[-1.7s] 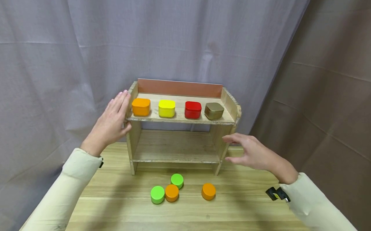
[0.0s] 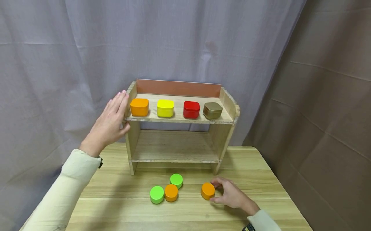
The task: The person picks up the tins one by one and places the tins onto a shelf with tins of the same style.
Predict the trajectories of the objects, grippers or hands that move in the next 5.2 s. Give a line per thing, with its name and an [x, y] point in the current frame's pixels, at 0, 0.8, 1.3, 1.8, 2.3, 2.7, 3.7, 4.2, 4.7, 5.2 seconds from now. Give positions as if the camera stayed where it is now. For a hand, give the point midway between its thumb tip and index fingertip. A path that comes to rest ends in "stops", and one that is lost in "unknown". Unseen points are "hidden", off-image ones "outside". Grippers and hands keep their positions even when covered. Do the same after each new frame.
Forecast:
round orange tin: [208, 191] [207, 192] [203, 192] [195, 190] [181, 186] [170, 182] [148, 163] [146, 152] stops
right hand: [215, 191] [213, 193] [209, 192] [202, 191] [188, 186] [177, 182] [156, 164] [153, 153] stops

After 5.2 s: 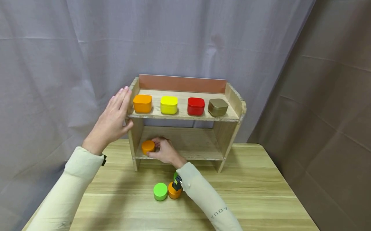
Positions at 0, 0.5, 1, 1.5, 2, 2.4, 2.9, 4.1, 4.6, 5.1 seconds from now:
round green tin: [176, 176] [176, 176] [176, 176] [176, 176] [176, 176] [176, 176] [176, 176] [185, 178] [183, 176] [177, 169]
right hand: [155, 148] [164, 148] [175, 155] [186, 163] [192, 172] [189, 175] [188, 175] [190, 178] [189, 176] [184, 169]

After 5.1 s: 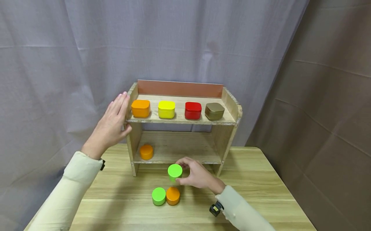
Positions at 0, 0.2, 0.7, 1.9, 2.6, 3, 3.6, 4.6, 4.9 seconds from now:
round green tin: [175, 172] [172, 168] [168, 157] [164, 153] stops
right hand: [182, 173] [180, 168] [174, 158] [170, 152] [178, 153] [184, 157] [189, 172] [184, 192] [180, 194]

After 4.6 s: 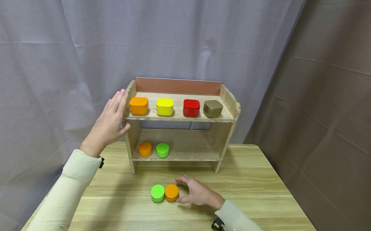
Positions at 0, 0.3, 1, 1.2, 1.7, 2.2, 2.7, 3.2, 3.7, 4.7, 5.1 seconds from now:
round orange tin: [172, 192] [172, 192] [173, 190] [173, 190] [176, 186] [177, 180] [179, 172] [181, 163] [183, 152] stops
right hand: [183, 189] [179, 191] [179, 191] [180, 190] [182, 186] [183, 179] [185, 172] [188, 163] [189, 153] [188, 149] [188, 149]

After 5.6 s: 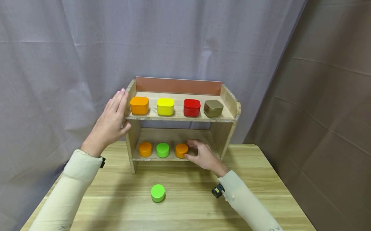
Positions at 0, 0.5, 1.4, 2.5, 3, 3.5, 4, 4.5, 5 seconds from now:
round green tin: [158, 193] [158, 193] [158, 193] [158, 193] [158, 193] [165, 192] [185, 187] [205, 179] [209, 163]
right hand: [192, 148] [192, 154] [180, 176] [166, 192] [165, 194] [172, 192] [191, 187] [210, 179] [216, 163]

